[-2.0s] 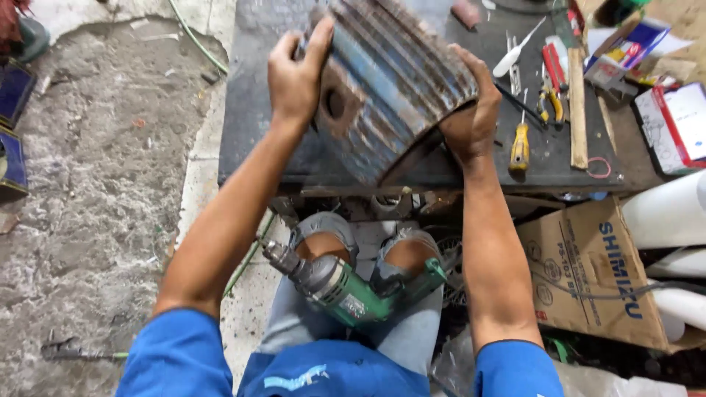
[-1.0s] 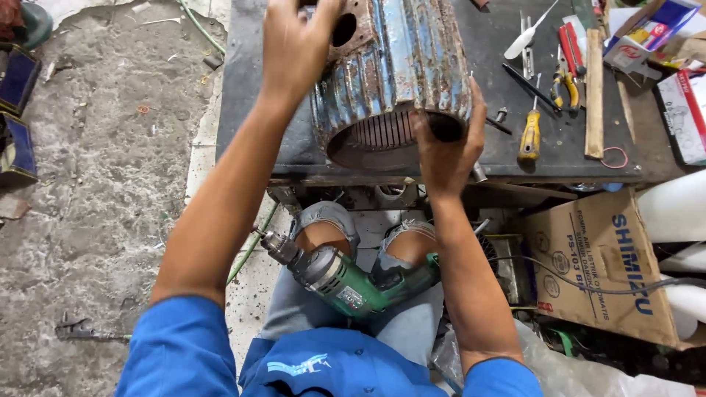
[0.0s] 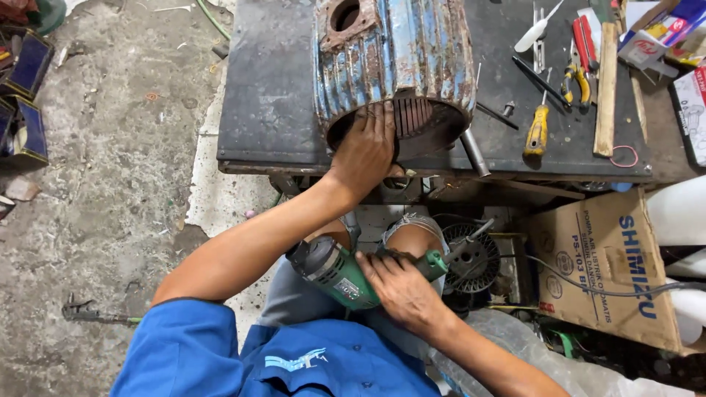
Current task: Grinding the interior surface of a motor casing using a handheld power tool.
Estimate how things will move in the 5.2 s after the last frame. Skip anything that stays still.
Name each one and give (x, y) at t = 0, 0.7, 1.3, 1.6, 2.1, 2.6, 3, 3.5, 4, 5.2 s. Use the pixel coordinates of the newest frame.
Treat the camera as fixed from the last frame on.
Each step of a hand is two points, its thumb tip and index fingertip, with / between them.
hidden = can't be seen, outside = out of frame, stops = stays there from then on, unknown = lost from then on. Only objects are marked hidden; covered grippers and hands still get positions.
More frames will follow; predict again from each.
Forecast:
green electric drill: (344, 278) (345, 278) (416, 268) (412, 229) (400, 204) (398, 192) (400, 192) (403, 185) (405, 188) (405, 205)
left hand: (402, 174)/(391, 109) (317, 254)/(308, 242) (409, 237)/(408, 223) (402, 188)/(416, 200) (389, 160)/(402, 164) (389, 150)/(403, 157) (386, 148)/(405, 156) (388, 142)/(407, 152) (393, 140)/(412, 152) (394, 162)/(409, 167)
right hand: (381, 289)/(359, 253) (375, 314)/(364, 262) (416, 324)/(460, 277) (420, 286)/(451, 243) (409, 271)/(439, 210) (407, 260)/(438, 199) (407, 258)/(438, 195) (406, 252)/(441, 190) (404, 256)/(446, 194) (411, 273)/(448, 209)

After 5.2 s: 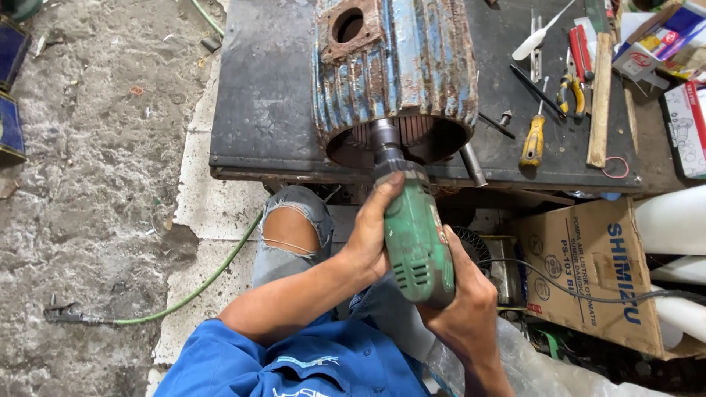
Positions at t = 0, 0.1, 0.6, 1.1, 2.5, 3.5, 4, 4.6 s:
green electric drill: (413, 225) (413, 228) (409, 220) (408, 222) (416, 226) (415, 231) (420, 227) (410, 209)
left hand: (399, 177)/(413, 181) (401, 181)/(410, 183) (397, 174)/(410, 180) (395, 175)/(410, 183) (405, 177)/(427, 191) (402, 183)/(419, 195) (410, 179)/(428, 193) (396, 157)/(422, 175)

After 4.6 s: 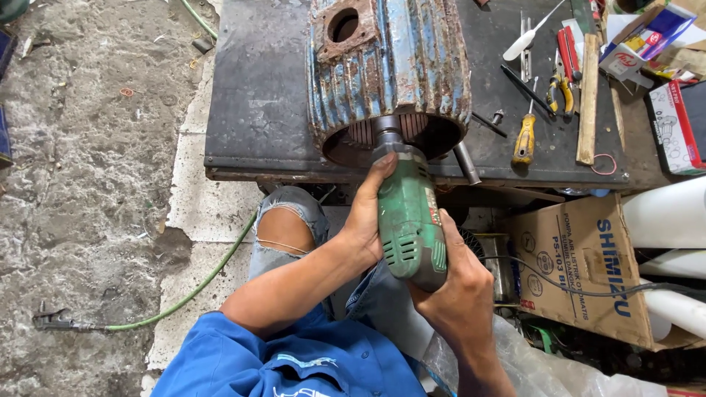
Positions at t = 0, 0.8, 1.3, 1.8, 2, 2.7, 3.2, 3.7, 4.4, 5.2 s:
green electric drill: (407, 207) (408, 200) (409, 199) (408, 199) (413, 204) (415, 220) (408, 225) (409, 227) (401, 216) (402, 211)
left hand: (393, 157)/(418, 174) (395, 148)/(420, 165) (393, 147)/(416, 163) (394, 148)/(420, 169) (399, 151)/(428, 170) (403, 166)/(431, 186) (395, 172)/(429, 198) (396, 173)/(435, 199) (388, 162)/(424, 187) (387, 156)/(418, 177)
right hand: (405, 274)/(447, 209) (411, 270)/(449, 202) (412, 268)/(445, 199) (406, 269)/(448, 203) (412, 272)/(453, 204) (408, 287)/(456, 224) (405, 296)/(453, 230) (405, 296)/(455, 234) (402, 285)/(446, 218) (402, 276)/(445, 211)

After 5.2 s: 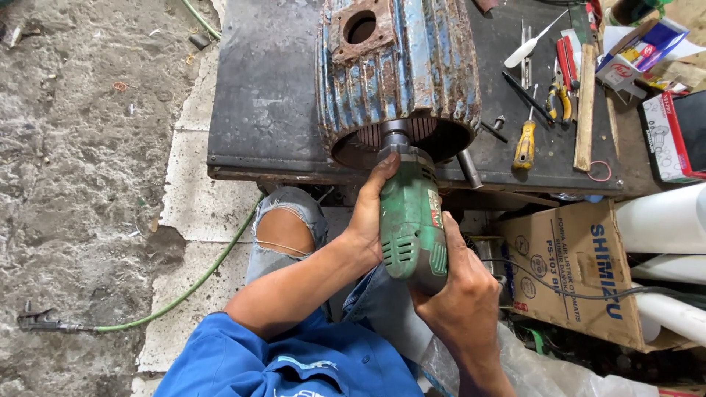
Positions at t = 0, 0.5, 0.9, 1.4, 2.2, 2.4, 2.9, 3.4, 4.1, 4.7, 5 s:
left hand: (396, 155)/(425, 176) (403, 152)/(431, 170) (400, 150)/(426, 168) (400, 161)/(434, 189) (401, 153)/(430, 168) (391, 163)/(425, 188) (398, 153)/(430, 172) (399, 155)/(426, 172) (392, 158)/(417, 173) stops

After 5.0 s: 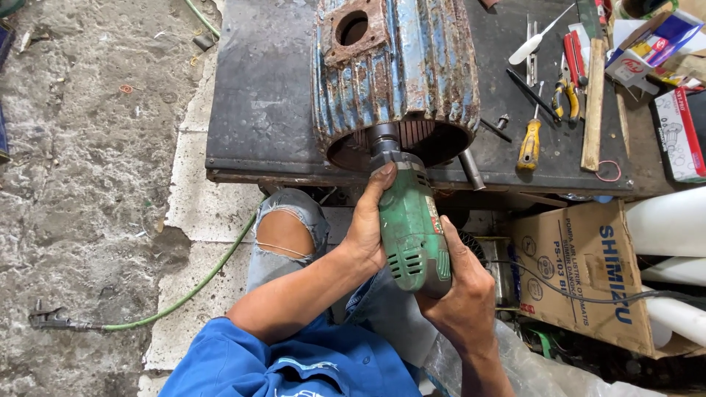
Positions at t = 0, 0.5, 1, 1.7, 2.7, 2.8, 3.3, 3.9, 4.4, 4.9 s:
green electric drill: (409, 221) (413, 222) (412, 224) (411, 215) (414, 216) (416, 228) (417, 230) (413, 221) (414, 221) (418, 239)
left hand: (392, 168)/(414, 180) (395, 171)/(417, 184) (396, 173)/(415, 182) (393, 164)/(410, 170) (394, 165)/(419, 176) (398, 178)/(418, 188) (397, 180)/(413, 189) (393, 170)/(412, 175) (397, 171)/(414, 179) (399, 192)/(414, 198)
right hand: (410, 277)/(449, 217) (413, 279)/(452, 219) (413, 280)/(451, 222) (412, 273)/(448, 213) (416, 275)/(451, 213) (421, 286)/(455, 224) (426, 284)/(454, 227) (423, 276)/(450, 218) (424, 276)/(452, 218) (433, 291)/(455, 238)

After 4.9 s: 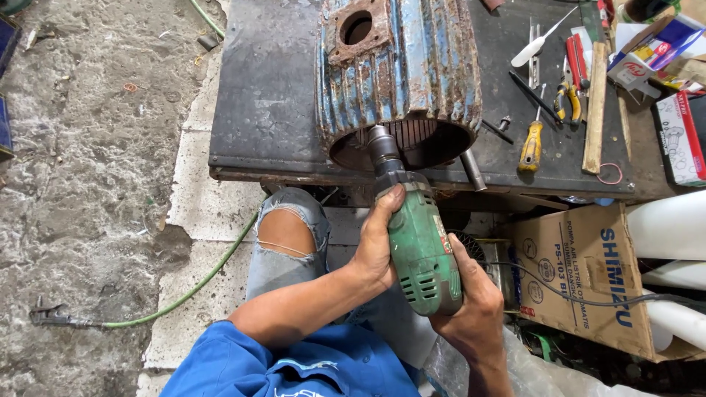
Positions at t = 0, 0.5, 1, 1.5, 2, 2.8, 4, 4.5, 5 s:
green electric drill: (418, 238) (416, 226) (415, 220) (413, 218) (414, 217) (417, 220) (416, 222) (412, 247) (418, 241)
left hand: (399, 191)/(415, 197) (400, 173)/(422, 187) (398, 168)/(419, 179) (395, 164)/(418, 175) (396, 165)/(418, 177) (400, 163)/(427, 180) (399, 165)/(432, 186) (393, 191)/(418, 207) (407, 187)/(438, 206)
right hand: (433, 290)/(455, 237) (419, 284)/(455, 225) (423, 279)/(454, 217) (418, 276)/(452, 214) (417, 275)/(452, 216) (423, 279)/(457, 217) (421, 286)/(457, 221) (420, 303)/(454, 245) (419, 301)/(463, 249)

